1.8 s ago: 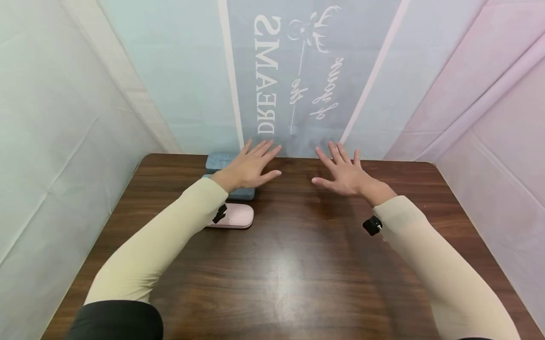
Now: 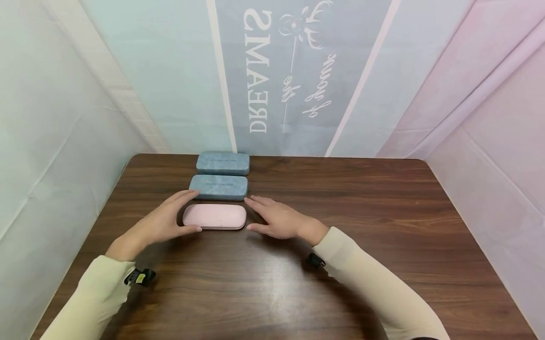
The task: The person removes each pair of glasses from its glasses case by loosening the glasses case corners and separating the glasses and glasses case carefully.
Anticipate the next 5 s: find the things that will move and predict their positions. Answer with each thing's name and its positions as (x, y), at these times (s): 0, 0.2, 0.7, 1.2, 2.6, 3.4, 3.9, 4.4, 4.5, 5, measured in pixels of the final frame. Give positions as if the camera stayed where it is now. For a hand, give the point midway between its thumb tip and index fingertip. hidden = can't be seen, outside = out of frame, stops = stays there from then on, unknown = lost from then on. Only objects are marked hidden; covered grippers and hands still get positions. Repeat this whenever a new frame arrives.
pink glasses case: (214, 216) (214, 216) (214, 216) (215, 217) (216, 219) (232, 218) (247, 218) (262, 221) (265, 222) (281, 222)
left hand: (200, 211) (200, 213) (205, 216) (207, 216) (208, 218) (224, 218) (239, 220) (254, 222) (257, 223) (274, 222)
right hand: (249, 214) (244, 216) (235, 222) (230, 219) (232, 218) (249, 218) (263, 219) (278, 221) (281, 222) (299, 223)

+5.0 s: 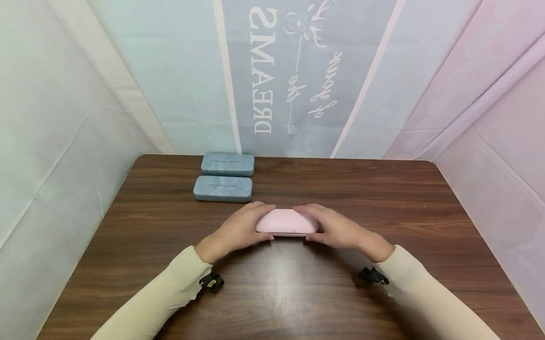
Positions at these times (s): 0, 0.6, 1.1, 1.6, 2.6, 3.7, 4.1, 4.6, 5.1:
pink glasses case: (286, 222) (299, 221) stops
left hand: (278, 223) (291, 222) stops
right hand: (304, 224) (316, 223) (316, 221) (317, 222) (315, 223) (316, 220) (316, 218) stops

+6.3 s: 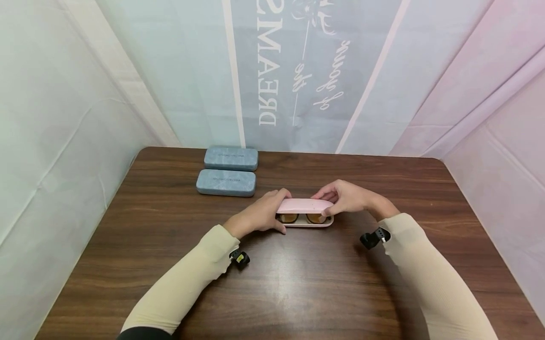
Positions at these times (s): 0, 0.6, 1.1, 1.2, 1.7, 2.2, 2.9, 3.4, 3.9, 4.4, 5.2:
right hand: (323, 209) (321, 205) (321, 201) (320, 202) (323, 199) (323, 198) (322, 197) (321, 196) (322, 196) (322, 196) (318, 194)

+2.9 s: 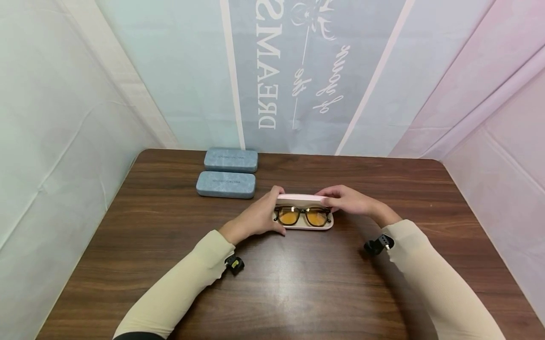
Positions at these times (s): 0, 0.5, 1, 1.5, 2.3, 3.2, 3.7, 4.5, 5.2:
right hand: (323, 200) (323, 199) (323, 200) (323, 200) (320, 198) (310, 216) (308, 219) (303, 217) (304, 216)

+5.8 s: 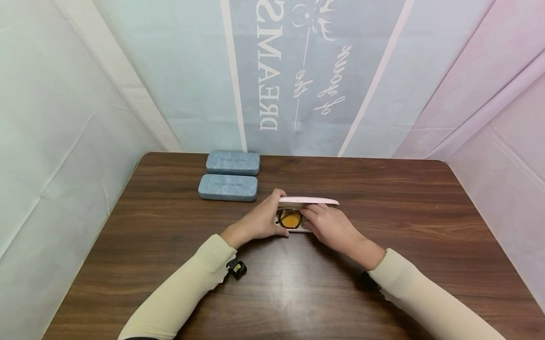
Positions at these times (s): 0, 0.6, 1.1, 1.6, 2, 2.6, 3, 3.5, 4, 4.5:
black-framed glasses with amber lenses: (304, 219) (304, 219) (304, 219) (304, 219) (304, 220) (304, 219) (305, 219) (305, 219) (308, 222) (302, 232)
right hand: (306, 219) (308, 218) (308, 218) (308, 219) (308, 221) (308, 221) (310, 221) (311, 219) (314, 223) (311, 232)

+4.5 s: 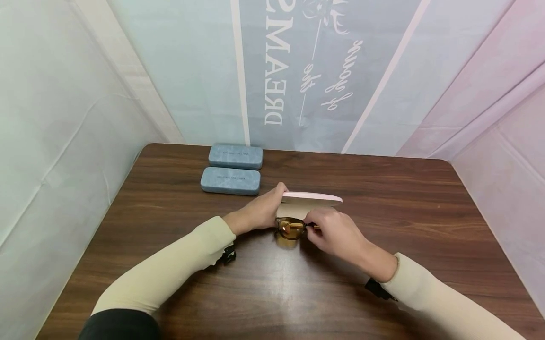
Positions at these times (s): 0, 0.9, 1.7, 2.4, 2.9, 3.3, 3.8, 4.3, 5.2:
black-framed glasses with amber lenses: (306, 230) (286, 254) (275, 264) (264, 268) (259, 269) stops
right hand: (314, 230) (293, 254) (281, 266) (269, 270) (264, 270) stops

